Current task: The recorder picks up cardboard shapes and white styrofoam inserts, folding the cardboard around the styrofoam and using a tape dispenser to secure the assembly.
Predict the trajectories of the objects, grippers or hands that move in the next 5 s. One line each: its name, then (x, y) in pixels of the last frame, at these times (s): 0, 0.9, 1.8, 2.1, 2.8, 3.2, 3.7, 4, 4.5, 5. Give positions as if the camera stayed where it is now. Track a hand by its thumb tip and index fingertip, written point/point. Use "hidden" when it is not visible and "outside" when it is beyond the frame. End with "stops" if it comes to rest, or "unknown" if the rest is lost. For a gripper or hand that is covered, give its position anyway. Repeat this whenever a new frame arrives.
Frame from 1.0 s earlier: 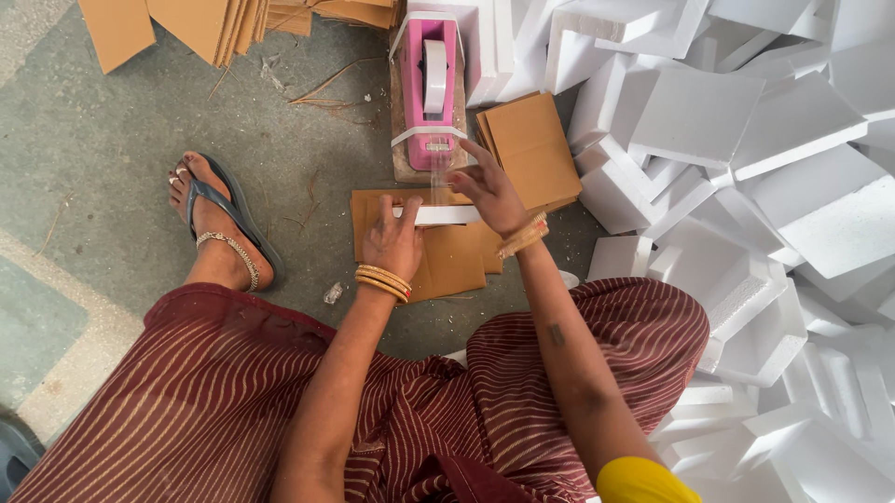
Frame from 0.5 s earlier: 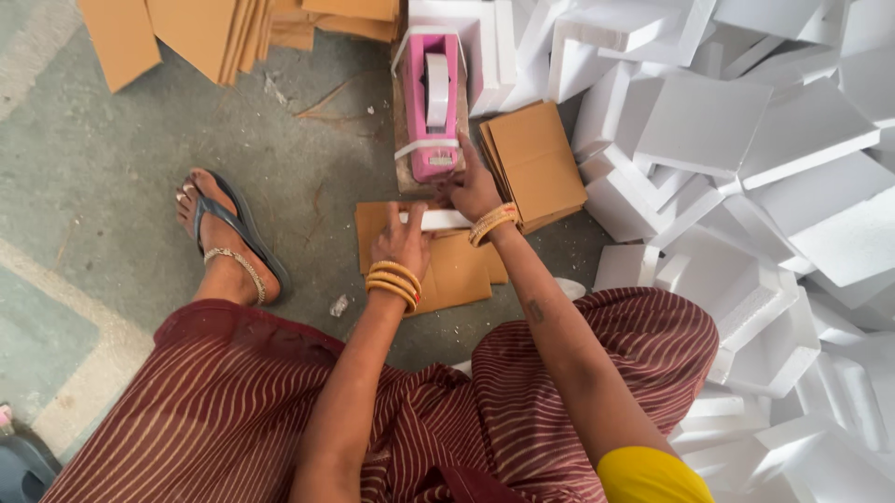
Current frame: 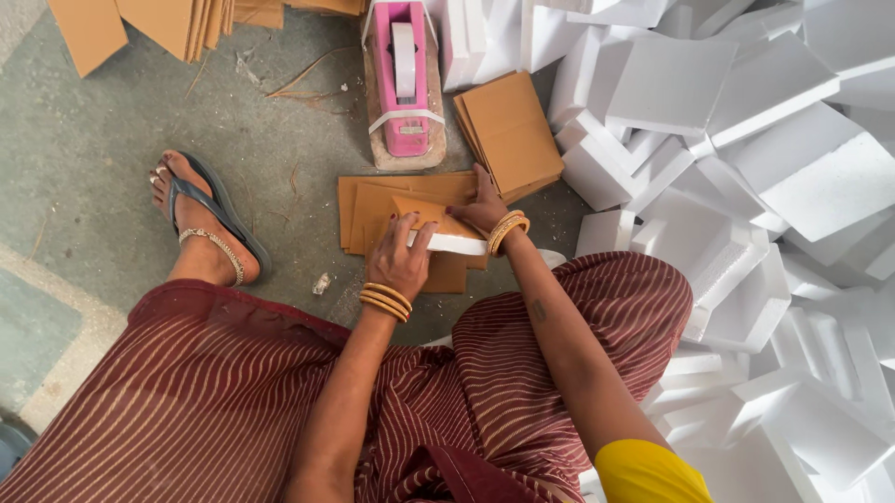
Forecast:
L-shaped white styrofoam insert with brown cardboard: (441, 235) (456, 222) (402, 208) (435, 176) (477, 189) (428, 213) (413, 197) (416, 213) (422, 206) (435, 194)
left hand: (425, 243)/(430, 223) (420, 244)/(431, 222) (375, 216)/(366, 204) (398, 234)/(382, 216) (393, 242)/(382, 229) (429, 223)/(416, 171) (401, 198)/(384, 171) (400, 213)/(385, 186) (405, 206)/(390, 180) (420, 192)/(406, 169)
right hand: (449, 212)/(478, 164) (456, 195)/(458, 169) (444, 214)/(442, 179) (477, 205)/(492, 152) (511, 227)/(530, 177) (455, 229)/(450, 172) (430, 207)/(423, 160) (453, 117)/(448, 113) (420, 113)/(422, 117) (437, 216)/(436, 216)

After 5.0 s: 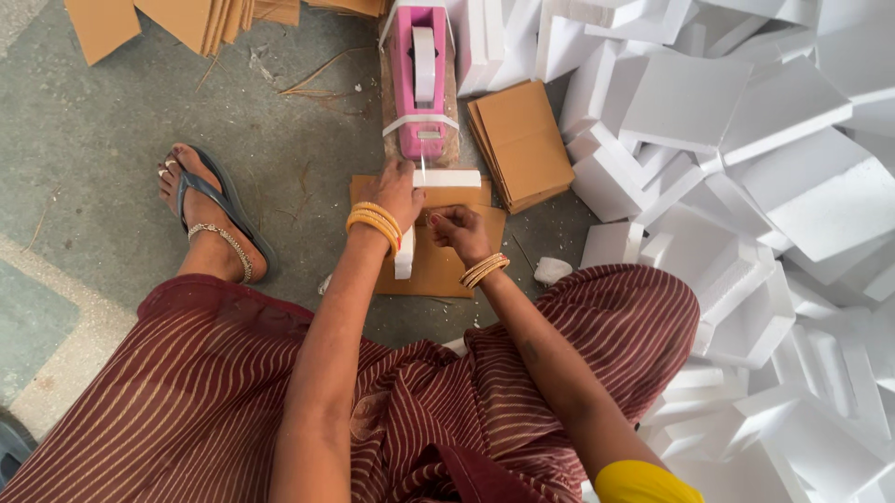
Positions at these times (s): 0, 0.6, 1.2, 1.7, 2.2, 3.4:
L-shaped white styrofoam insert with brown cardboard: (435, 193) (436, 205) (436, 202) (442, 210) (446, 228) (416, 221)
left hand: (420, 190)/(408, 167) (413, 204)/(410, 177) (411, 211)/(407, 181) (421, 222)/(424, 191) (426, 240)/(428, 211) (426, 213)/(369, 168)
right hand: (435, 215)/(433, 215) (456, 207)/(463, 211) (426, 158)/(442, 103) (431, 179)/(453, 123) (439, 205)/(470, 151) (439, 228)/(441, 189)

